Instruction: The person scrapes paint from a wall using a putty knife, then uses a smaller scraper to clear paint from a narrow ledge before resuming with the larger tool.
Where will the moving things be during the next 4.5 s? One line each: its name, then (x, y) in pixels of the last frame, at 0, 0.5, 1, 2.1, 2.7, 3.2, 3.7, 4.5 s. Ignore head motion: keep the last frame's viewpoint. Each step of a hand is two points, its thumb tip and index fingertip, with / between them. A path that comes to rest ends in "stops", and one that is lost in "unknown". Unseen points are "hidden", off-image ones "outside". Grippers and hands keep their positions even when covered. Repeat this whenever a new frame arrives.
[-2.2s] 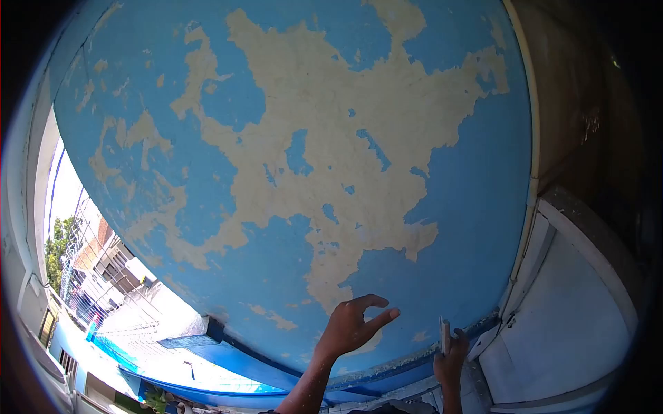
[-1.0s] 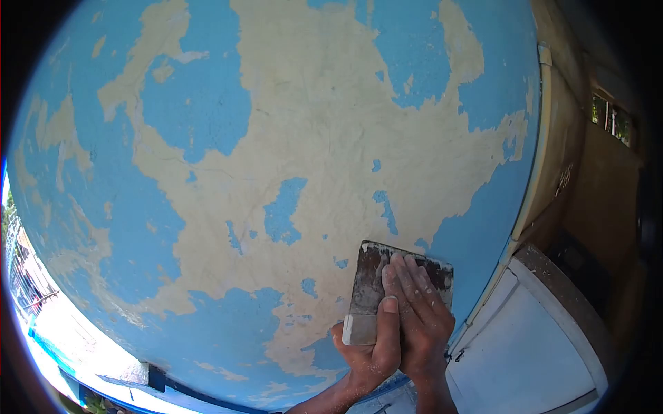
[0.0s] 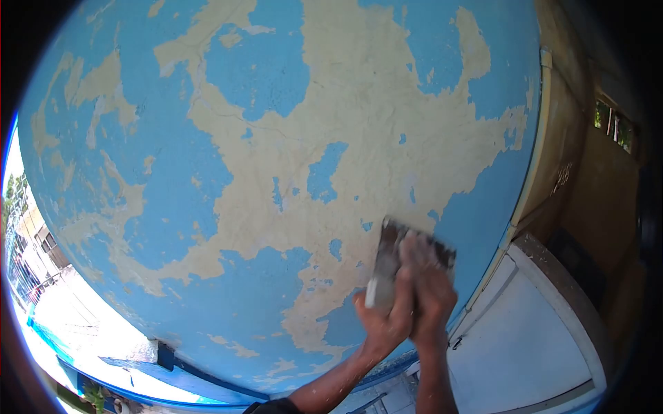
wide paint-stained putty knife: (406, 267) (380, 267) (356, 277) (394, 291) (401, 304) (406, 294) (450, 240) (468, 203)
left hand: (403, 274)/(400, 257) (373, 276)/(365, 251) (342, 293)/(332, 267) (399, 304)/(396, 308) (402, 311)/(400, 312) (411, 293)/(410, 295) (453, 255)/(448, 257) (268, 295)/(277, 294)
right hand: (402, 273)/(407, 243) (372, 272)/(375, 238) (342, 289)/(341, 260) (389, 304)/(408, 280) (395, 310)/(407, 287) (404, 292)/(422, 269) (447, 251)/(464, 226) (467, 226)/(490, 185)

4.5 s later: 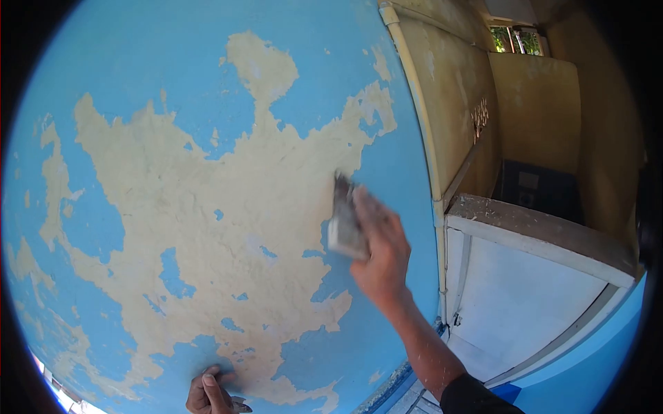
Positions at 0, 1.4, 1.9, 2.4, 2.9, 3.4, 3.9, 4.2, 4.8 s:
wide paint-stained putty knife: (349, 219) (388, 127) (403, 123) (403, 202) (421, 224) (409, 268) (364, 326) (375, 349) (366, 403)
small narrow scraper: (240, 406) outside outside outside outside outside outside outside outside
left hand: (205, 376)/(218, 372) (168, 400)/(171, 393) (171, 397)/(176, 395) (172, 396)/(180, 397) (179, 398)/(181, 398) (175, 398)/(180, 400) (170, 393)/(179, 399) (172, 395)/(182, 402) (186, 398)/(199, 403)
right hand: (364, 241)/(361, 191) (395, 152)/(398, 127) (406, 154)/(409, 142) (398, 228)/(407, 212) (409, 253)/(422, 233) (402, 286)/(416, 259) (365, 336)/(376, 310) (362, 353)/(382, 333) (365, 409)/(360, 395)

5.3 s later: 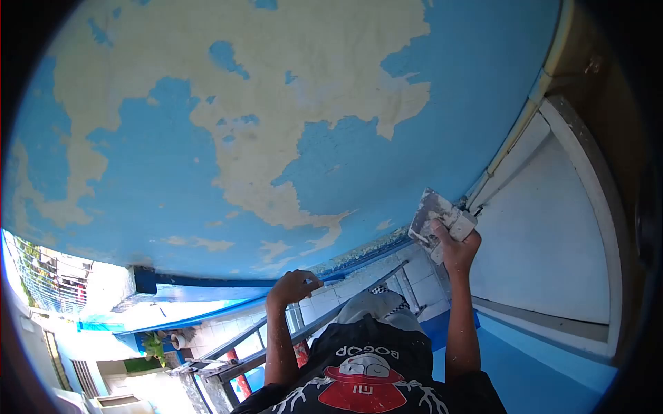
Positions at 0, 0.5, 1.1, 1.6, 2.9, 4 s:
wide paint-stained putty knife: (440, 225) (359, 223) (408, 232) (381, 237) (334, 257) (326, 251)
small narrow scraper: (209, 296) (214, 321) hidden hidden hidden hidden
left hand: (320, 282)/(317, 283) (185, 273)/(196, 282) (332, 323)/(318, 320) (332, 324)/(316, 322) (316, 320)/(317, 320) (354, 295)/(350, 295)
right hand: (435, 223)/(442, 212) (349, 223)/(360, 202) (409, 238)/(409, 230) (383, 242)/(383, 235) (336, 257)/(335, 255) (322, 247)/(323, 244)

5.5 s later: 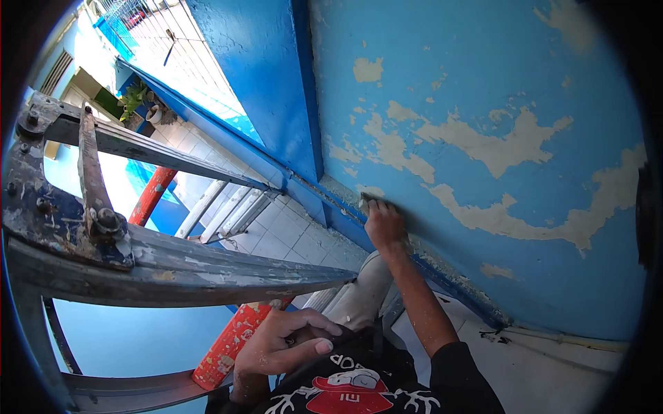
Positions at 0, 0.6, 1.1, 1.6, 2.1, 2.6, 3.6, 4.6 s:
wide paint-stained putty knife: (370, 205) (464, 252) (486, 290) (472, 271) (465, 263) (489, 261) (499, 270) (544, 240)
small narrow scraper: hidden (313, 370) (371, 372) (403, 338) (425, 311) (440, 290) (444, 295) (478, 280)
left hand: (333, 346)/(333, 333) (301, 344)/(320, 332) (403, 346)/(402, 341) (451, 275)/(437, 265) (450, 252)/(437, 254) (467, 250)/(450, 250) (482, 259)/(466, 255) (515, 221)/(491, 228)
right hand: (375, 212)/(375, 205) (461, 254)/(466, 251) (501, 292)/(499, 292) (501, 283)/(504, 288) (490, 272)/(484, 280) (520, 275)/(504, 292) (528, 288)/(510, 299) (576, 261)/(554, 279)

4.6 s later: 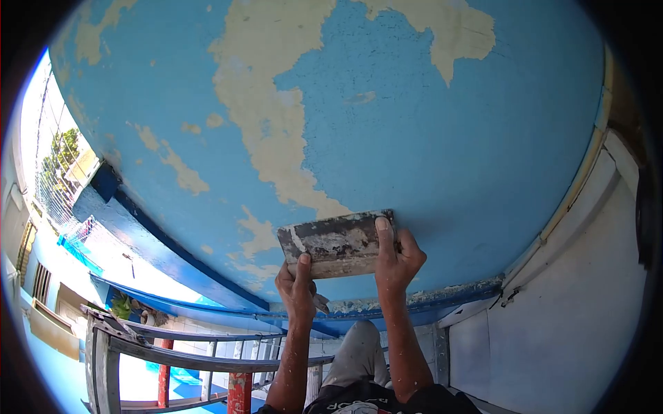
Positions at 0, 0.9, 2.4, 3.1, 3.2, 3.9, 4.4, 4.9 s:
wide paint-stained putty knife: (338, 245) (306, 242) (296, 226) (352, 298) (368, 294) (476, 126) (447, 53) (467, 129)
small narrow scraper: (321, 303) (294, 298) (286, 297) hidden hidden hidden (396, 153) hidden
left hand: (303, 259)/(307, 271) (272, 250)/(279, 264) (264, 241)/(273, 252) (334, 299)/(331, 300) (347, 294)/(343, 295) (402, 100)/(408, 122) (341, 37)/(372, 69) (286, 195)/(328, 214)
right hand: (379, 226)/(385, 252) (353, 206)/(357, 237) (341, 190)/(354, 224) (373, 334)/(389, 311) (384, 330)/(415, 292) (461, 140)/(439, 82) (436, 78)/(391, 15) (488, 176)/(483, 115)

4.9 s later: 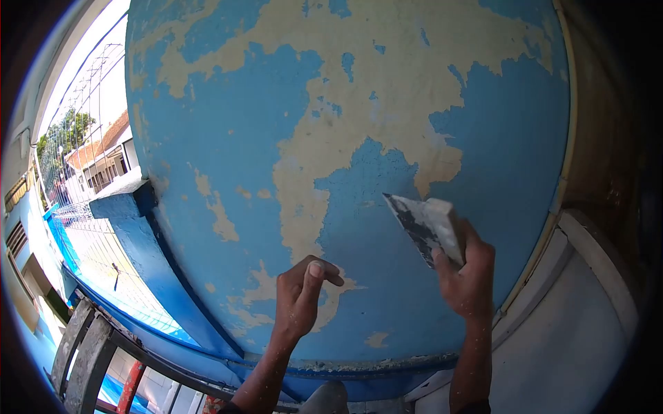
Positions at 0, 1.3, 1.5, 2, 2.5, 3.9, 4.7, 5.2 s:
wide paint-stained putty knife: (427, 230) (376, 142) (402, 93) (399, 144) (400, 120) (416, 240) (449, 197) (456, 161)
small narrow scraper: hidden (246, 299) (244, 299) (246, 299) (237, 300) (250, 310) (259, 314) hidden
left hand: (315, 257)/(332, 275) (255, 246)/(248, 257) (251, 246)/(245, 258) (252, 246)/(248, 258) (240, 242)/(239, 249) (249, 256)/(243, 261) (257, 260)/(254, 265) (401, 220)/(384, 206)
right hand: (438, 258)/(437, 221) (369, 147)/(363, 90) (385, 97)/(399, 35) (390, 160)/(375, 103) (376, 125)/(393, 76) (411, 241)/(437, 212) (435, 191)/(430, 159) (440, 159)/(448, 119)

